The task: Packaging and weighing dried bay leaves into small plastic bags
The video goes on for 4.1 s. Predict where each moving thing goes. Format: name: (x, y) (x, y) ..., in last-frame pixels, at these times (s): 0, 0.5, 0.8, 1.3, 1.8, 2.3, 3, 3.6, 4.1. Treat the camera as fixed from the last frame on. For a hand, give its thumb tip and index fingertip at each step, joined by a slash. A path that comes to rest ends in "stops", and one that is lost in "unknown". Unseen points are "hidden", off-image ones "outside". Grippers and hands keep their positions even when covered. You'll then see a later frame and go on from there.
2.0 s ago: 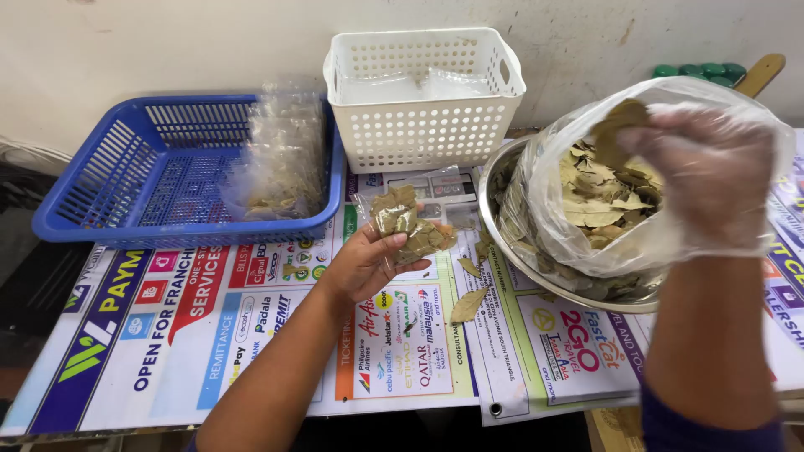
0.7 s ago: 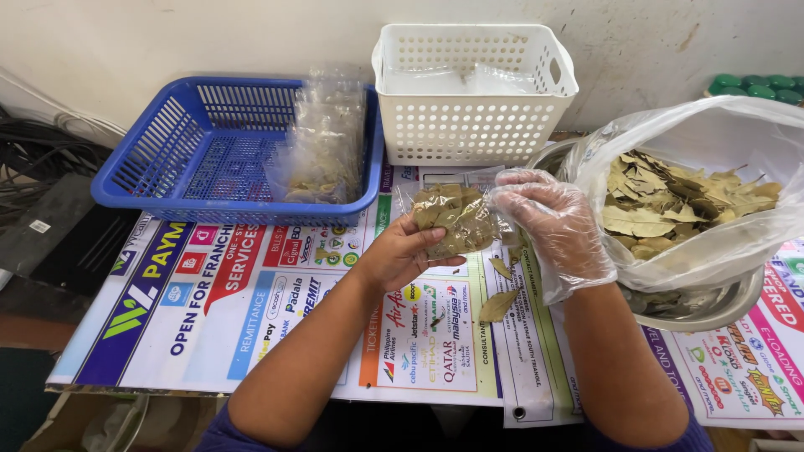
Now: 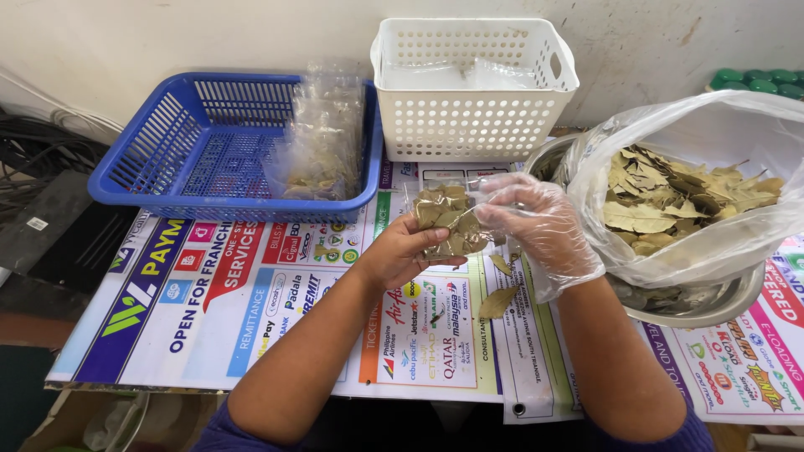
small clear plastic bag of bay leaves: (452, 220) (458, 223) (456, 223) (459, 229) (458, 223) (434, 205) (480, 228) (353, 208) (304, 175)
left hand: (447, 233)/(459, 212) (451, 239)/(463, 217) (451, 240)/(462, 219) (458, 245)/(471, 221) (456, 243)/(469, 219) (433, 217)/(443, 197) (460, 250)/(464, 208) (324, 215)/(342, 191) (283, 189)/(281, 173)
right hand: (475, 211)/(485, 211) (476, 217)/(480, 208) (477, 210)/(483, 205) (466, 218)/(468, 207) (469, 214)/(472, 202) (494, 189)/(483, 189) (490, 199)/(500, 182) (518, 178)/(517, 161) (503, 185)/(501, 167)

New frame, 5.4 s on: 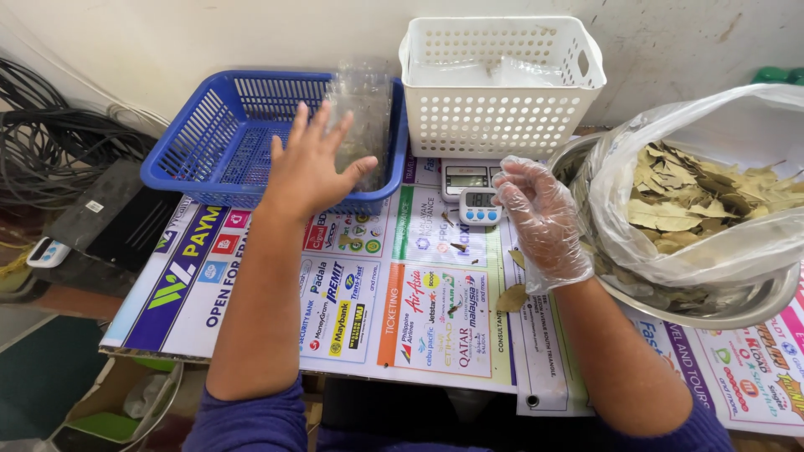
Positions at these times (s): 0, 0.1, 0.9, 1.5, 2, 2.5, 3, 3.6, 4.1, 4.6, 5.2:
small clear plastic bag: hidden hidden hidden (526, 71) (509, 71) (482, 198) (477, 189) (475, 191) (468, 207) (458, 205) (459, 210)
left hand: (377, 158)/(350, 119) (378, 165)/(357, 134) (521, 61)/(521, 55) (479, 74)/(512, 33) (485, 80)/(483, 79) (457, 205)/(460, 198) (453, 208)/(445, 200) (448, 207)/(440, 199) (456, 212)/(452, 202) (425, 181)/(442, 175) (454, 249)/(476, 180)
right hand: (504, 188)/(506, 168) (503, 189)/(504, 168) (448, 238)/(442, 231) (451, 241)/(445, 230) (471, 209)/(464, 205) (506, 189)/(521, 159) (502, 196)/(512, 167) (487, 201)/(506, 181) (471, 217)/(472, 204) (486, 212)/(461, 194) (476, 219)/(462, 208)

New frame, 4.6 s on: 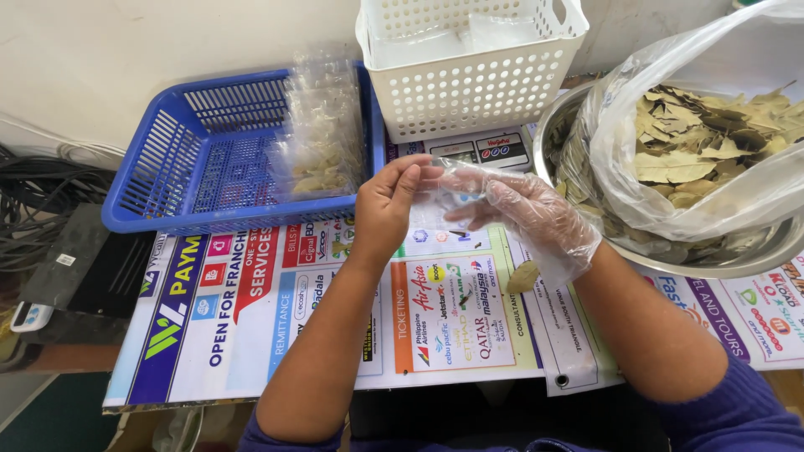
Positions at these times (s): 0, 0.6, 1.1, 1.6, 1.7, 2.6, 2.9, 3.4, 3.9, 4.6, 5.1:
small clear plastic bag: (455, 186) (457, 190) (467, 195) (470, 197) stops
left hand: (416, 167)/(431, 156) (457, 231)/(469, 155) (477, 239)/(452, 147) (485, 243)/(446, 152) (484, 241)/(445, 151) (483, 244)/(449, 156) (481, 241)/(448, 155) (480, 240)/(453, 158) stops
right hand: (487, 189)/(456, 173) (477, 197)/(459, 187) (478, 205)/(487, 213) (497, 196)/(495, 183) (525, 183)/(522, 169) (576, 143)/(611, 104) (596, 135)/(623, 96) (615, 124)/(642, 111) (704, 34)/(699, 15) (703, 115)/(688, 77) (684, 115)/(662, 92)

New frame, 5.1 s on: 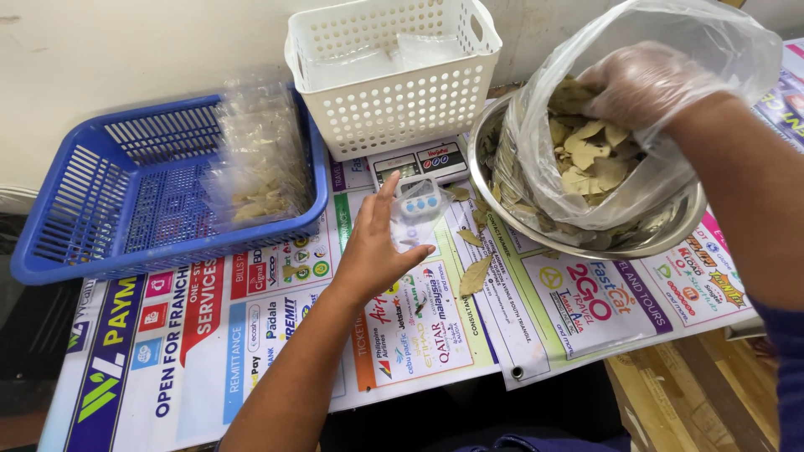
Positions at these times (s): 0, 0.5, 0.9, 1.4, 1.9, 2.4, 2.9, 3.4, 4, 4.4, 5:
small clear plastic bag: (418, 211) (419, 214) (419, 216) (411, 212) (414, 212) (421, 213) (427, 220) (427, 228) (425, 227) (426, 231) (426, 236)
bunch of dried bay leaves: (575, 95) (612, 73) (608, 85) (455, 180) (454, 193) (446, 196) (432, 220) hidden hidden hidden hidden
left hand: (430, 249)/(396, 172) (431, 252)/(398, 173) (435, 258)/(403, 171) (430, 247)/(382, 161) (426, 244)/(399, 165) (432, 253)/(402, 169) (437, 257)/(402, 170) (433, 284)/(433, 186) (439, 277)/(431, 189) (440, 279)/(433, 192) (436, 285)/(433, 193)
right hand: (592, 116)/(572, 96) (631, 92)/(629, 77) (627, 109)/(610, 78) (485, 194)/(472, 187) (481, 203)/(462, 193) (453, 200)/(439, 188) (447, 202)/(434, 189) (506, 130)/(500, 132) (588, 172)/(579, 95) (594, 152)/(579, 112) (636, 89)/(620, 78)

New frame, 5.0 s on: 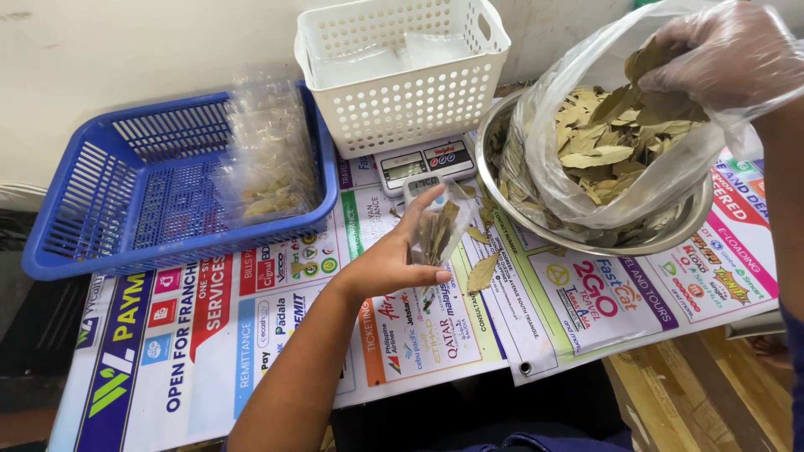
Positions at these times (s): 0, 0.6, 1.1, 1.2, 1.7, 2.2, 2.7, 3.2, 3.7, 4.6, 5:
small clear plastic bag: (438, 230) (443, 237) (451, 247) (449, 248) (441, 249) (438, 244) (446, 240) (448, 250) (438, 245) (452, 227) (453, 231)
large bunch of dried bay leaves: (658, 80) (660, 88) (526, 140) (496, 156) (495, 184) (467, 195) (482, 185) (457, 223) hidden hidden hidden
left hand: (449, 278)/(444, 188) (446, 283)/(451, 197) (429, 269)/(477, 219) (422, 264)/(479, 223) (415, 243)/(474, 222) (419, 244)/(470, 216) (424, 246)/(473, 220) (427, 251)/(481, 240) (346, 203)/(472, 223) (435, 225)/(460, 209) (443, 236)/(464, 226)
right hand: (646, 84)/(631, 74) (657, 80)/(664, 54) (560, 141)/(571, 108) (532, 150)/(545, 116) (509, 182)/(512, 165) (482, 179)/(469, 175) (508, 169)/(498, 157) (458, 213)/(447, 205) (465, 201)/(460, 196) (475, 204)/(473, 184) (465, 207)/(471, 190)

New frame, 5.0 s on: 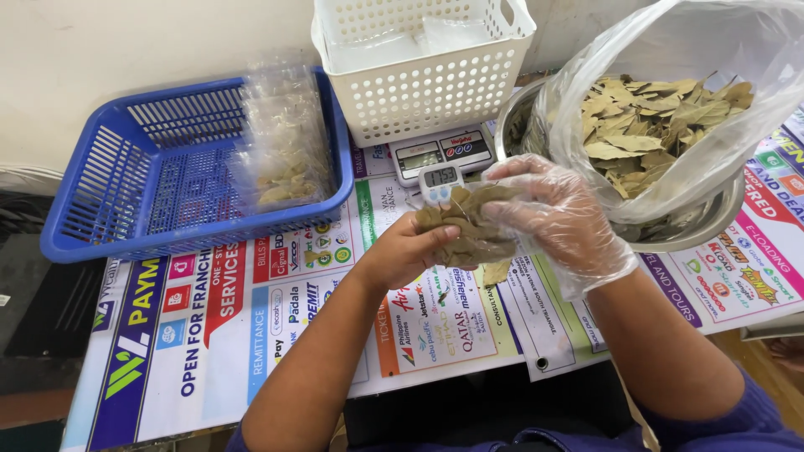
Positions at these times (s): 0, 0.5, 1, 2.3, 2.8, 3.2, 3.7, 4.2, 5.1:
left hand: (457, 233)/(478, 222) (449, 232)/(471, 215) (452, 231)/(474, 217) (448, 223)/(470, 212) (454, 232)/(474, 224) (448, 226)/(470, 213) (456, 237)/(478, 219) (450, 224)/(467, 210) (454, 223)/(472, 226)
right hand: (482, 203)/(488, 185) (499, 206)/(496, 195) (490, 204)/(489, 190) (513, 210)/(514, 193) (485, 251)/(482, 246) (507, 213)/(509, 207) (473, 220)/(476, 217) (493, 206)/(500, 207) (478, 244)/(478, 222)

